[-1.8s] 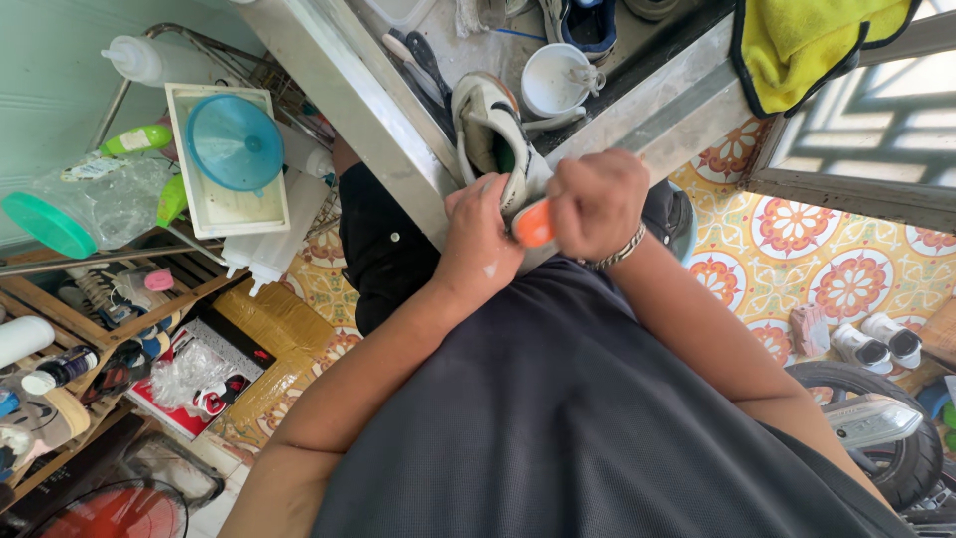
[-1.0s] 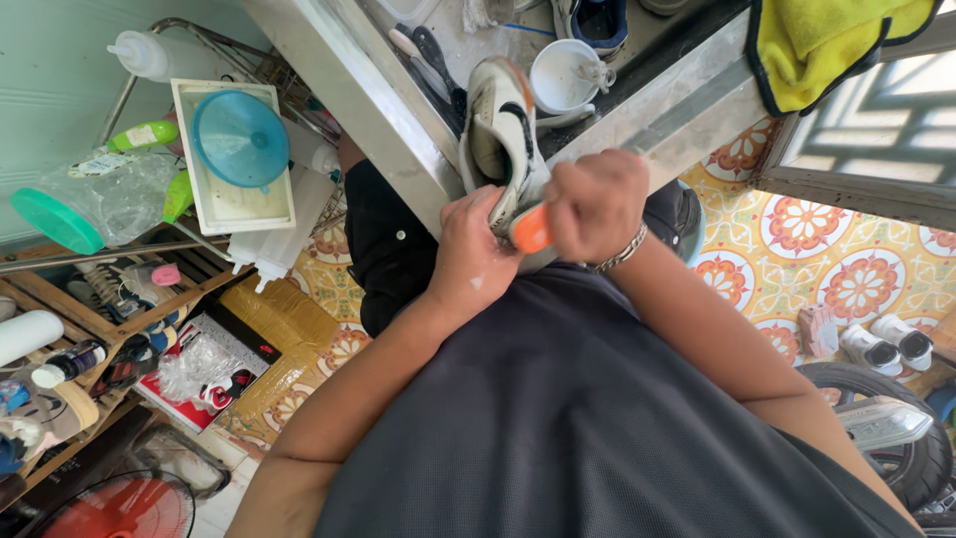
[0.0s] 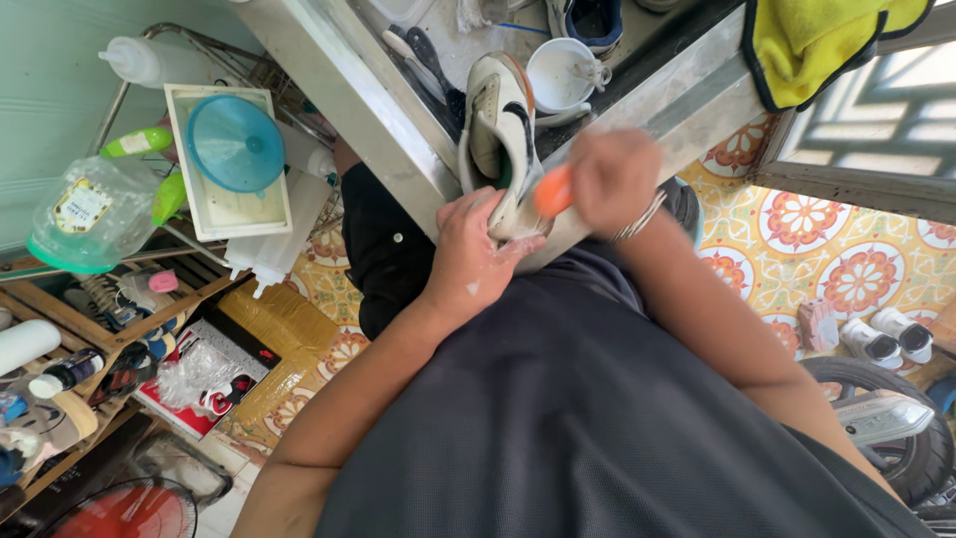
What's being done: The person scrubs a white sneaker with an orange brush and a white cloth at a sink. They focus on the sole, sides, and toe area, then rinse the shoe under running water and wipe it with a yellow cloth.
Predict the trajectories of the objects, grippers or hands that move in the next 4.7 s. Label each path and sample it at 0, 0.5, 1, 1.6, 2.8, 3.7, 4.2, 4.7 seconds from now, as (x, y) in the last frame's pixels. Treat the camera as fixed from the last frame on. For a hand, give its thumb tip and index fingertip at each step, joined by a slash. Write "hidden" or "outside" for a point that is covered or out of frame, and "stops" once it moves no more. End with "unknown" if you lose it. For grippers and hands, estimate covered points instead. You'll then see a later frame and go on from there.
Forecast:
white sneaker with black swoosh: (502, 142) (499, 149) (503, 160) (504, 162) (513, 166) (503, 108) (484, 126) (484, 125)
orange and white scrub brush: (554, 191) (578, 178) (591, 168) (646, 186) (584, 187) (557, 148) (548, 154) (518, 124)
left hand: (542, 238)/(520, 205) (557, 229)/(531, 192) (552, 225)/(535, 190) (495, 160)/(512, 192) (494, 180)/(510, 165) (509, 254)/(514, 241) (423, 154)/(484, 135) (443, 139)/(493, 127)
right hand: (576, 159)/(581, 164) (598, 148)/(603, 163) (625, 137)/(629, 154) (678, 146)/(679, 182) (613, 138)/(618, 154) (526, 196)/(533, 155) (532, 213)/(531, 135) (520, 129)/(542, 107)

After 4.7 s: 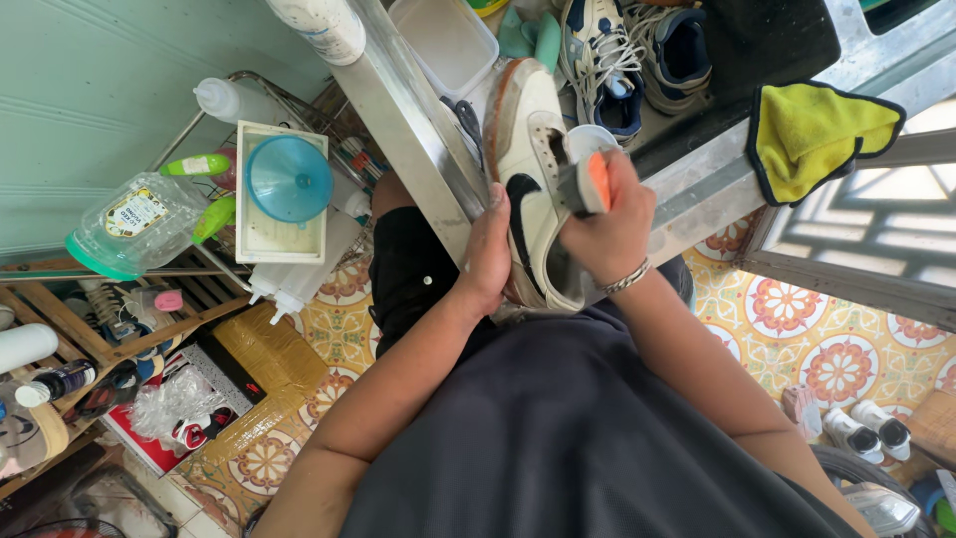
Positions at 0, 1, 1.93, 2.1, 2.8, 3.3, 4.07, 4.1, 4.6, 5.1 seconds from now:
white sneaker with black swoosh: (532, 182) (427, 49) (435, 60) (439, 61) (456, 66) (444, 59) (426, 56) (424, 56) (430, 52) (481, 71)
orange and white scrub brush: (590, 185) (495, 130) (534, 112) stops
white handled brush: (625, 198) (625, 198) hidden hidden hidden (524, 101) hidden hidden hidden (517, 49)
left hand: (496, 189)/(536, 185) (379, 62)/(439, 45) (381, 69)/(439, 52) (382, 66)/(439, 49) (398, 63)/(452, 48) (387, 63)/(441, 46) (373, 63)/(425, 41) (372, 64)/(424, 41) (375, 60)/(428, 40) (431, 68)/(483, 62)
right hand: (564, 191)/(587, 175) (492, 114)/(504, 106) (434, 121)/(439, 101) (434, 139)/(437, 121) (595, 157)/(594, 143) (585, 156)/(586, 150) (457, 141)/(465, 126) (450, 132)/(460, 117) (418, 89)/(445, 59) (576, 155)/(572, 154)

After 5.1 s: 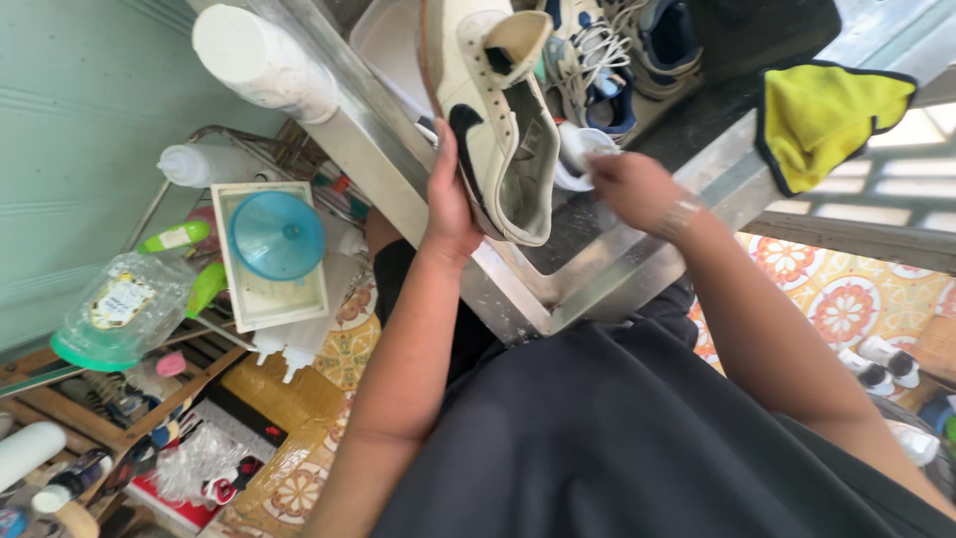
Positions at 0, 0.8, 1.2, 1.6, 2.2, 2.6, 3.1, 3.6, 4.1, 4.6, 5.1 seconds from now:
white sneaker with black swoosh: (490, 117) (629, 176) (633, 180) (631, 184) (630, 188) (638, 190) stops
white handled brush: (580, 148) (668, 216) (640, 233) (629, 234) (629, 233) (612, 258) (661, 238) (617, 260) (664, 218) (629, 232) (625, 252)
left hand: (438, 125)/(488, 104) (610, 162)/(618, 160) (614, 161)/(625, 169) (612, 161)/(626, 174) (611, 161)/(623, 182) (615, 164)/(624, 185) (612, 164)/(623, 179) (617, 166)/(622, 182) (613, 162)/(611, 180) (606, 161)/(609, 184) (611, 170)/(608, 179)
right hand: (593, 175)/(585, 172) (676, 232)/(663, 208) (652, 250)/(645, 221) (640, 247)/(635, 230) (675, 254)/(643, 234) (638, 277)/(609, 252) (683, 254)/(664, 225) (637, 286)/(619, 260) (679, 229)/(670, 197) (664, 250)/(643, 235) (641, 271)/(628, 244)

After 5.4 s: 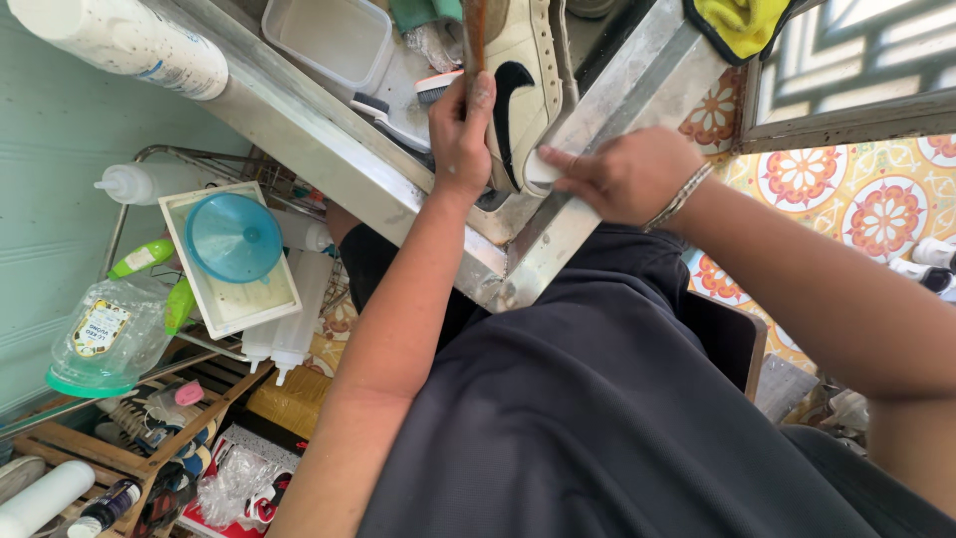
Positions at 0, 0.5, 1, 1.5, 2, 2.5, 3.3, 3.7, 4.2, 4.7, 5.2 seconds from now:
white sneaker with black swoosh: (523, 90) (526, 88) (529, 97) (530, 94) (530, 104) (536, 102) (544, 107) (543, 100) (544, 97) (541, 96) (426, 57)
white handled brush: (544, 169) (546, 155) (582, 106) (546, 195) (568, 151) (532, 195) (559, 153) (542, 175) (546, 164) (573, 123) (550, 12)
left hand: (488, 77)/(500, 96) (485, 75)/(504, 98) (493, 84)/(502, 115) (494, 102)/(493, 68) (497, 99)/(504, 102) (498, 104)/(511, 111) (504, 91)/(514, 114) (502, 84)/(511, 114) (506, 75)/(518, 106) (504, 74)/(519, 110) (366, 63)/(411, 34)
right hand: (563, 187)/(545, 157) (578, 181)/(563, 142) (593, 129)/(595, 95) (563, 226)/(550, 193) (579, 183)/(575, 140) (543, 192)/(535, 213) (582, 161)/(576, 145) (591, 183)/(545, 159) (588, 168)/(565, 154) (591, 129)/(579, 114) (581, 55)/(579, 18)

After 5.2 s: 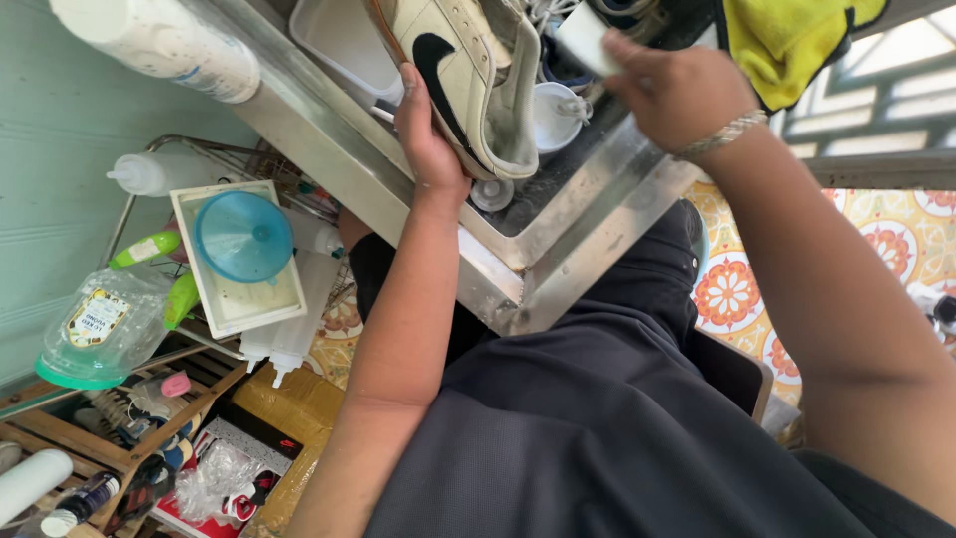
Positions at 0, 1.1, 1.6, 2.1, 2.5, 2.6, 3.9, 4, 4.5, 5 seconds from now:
white sneaker with black swoosh: (466, 75) (530, 71) (567, 116) (569, 120) (565, 121) (568, 122) (559, 120) stops
white handled brush: (590, 42) (565, 159) (555, 195) (573, 177) (549, 203) (569, 180) (557, 221) (548, 225) (563, 198) (566, 179)
left hand: (407, 75)/(453, 51) (485, 77)/(512, 64) (523, 96)/(539, 122) (527, 98)/(539, 133) (525, 101)/(535, 133) (525, 102)/(538, 131) (517, 119)/(516, 75) (521, 121)/(521, 78) (521, 118)/(532, 90) (517, 113)/(532, 90)
right hand: (615, 86)/(617, 51) (609, 193)/(563, 147) (582, 207)/(561, 185) (590, 186)/(587, 175) (589, 205)/(572, 202) (597, 182)/(579, 176) (565, 235)/(552, 212) (557, 224)/(543, 229) (588, 172)/(575, 200) (594, 153)/(583, 181)

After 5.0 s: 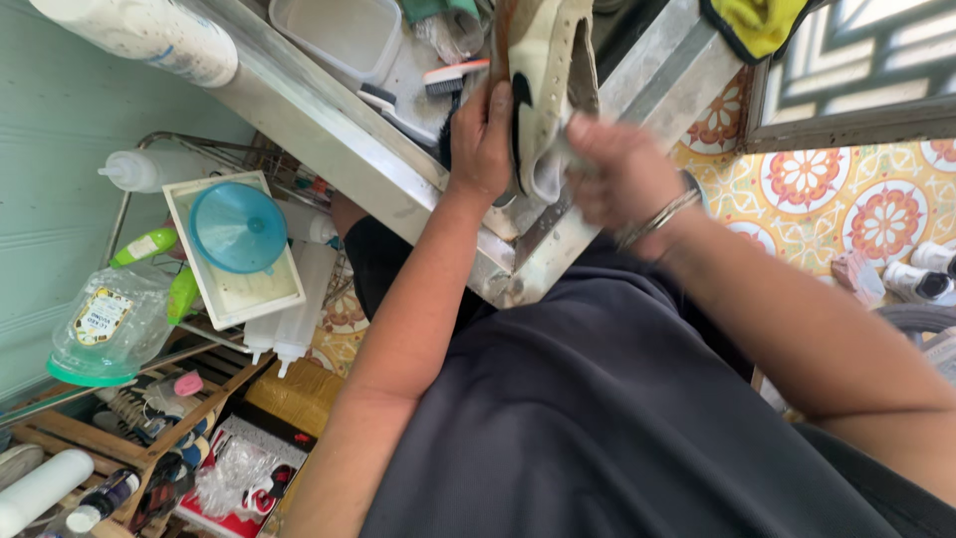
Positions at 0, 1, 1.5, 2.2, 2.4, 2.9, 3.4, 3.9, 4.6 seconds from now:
white sneaker with black swoosh: (545, 90) (494, 214) (503, 213) (487, 232) (495, 227) (540, 199) (547, 195) (549, 203) (540, 198)
white handled brush: (556, 152) (552, 204) (543, 201) (531, 197) (551, 200) (581, 137) (574, 187) (581, 169) (574, 157)
left hand: (502, 89)/(517, 66) (486, 211)/(485, 155) (516, 258)/(484, 125) (485, 247)/(511, 131) (499, 231)/(520, 129) (551, 256)/(561, 104) (553, 256)/(560, 93) stops
right hand: (582, 124)/(572, 153) (570, 220)/(557, 203) (546, 223)/(545, 208) (547, 224)/(536, 184) (581, 227)/(556, 182) (597, 175)/(589, 128) (581, 225)/(576, 174) (592, 207)/(591, 162) (588, 202)/(583, 149)

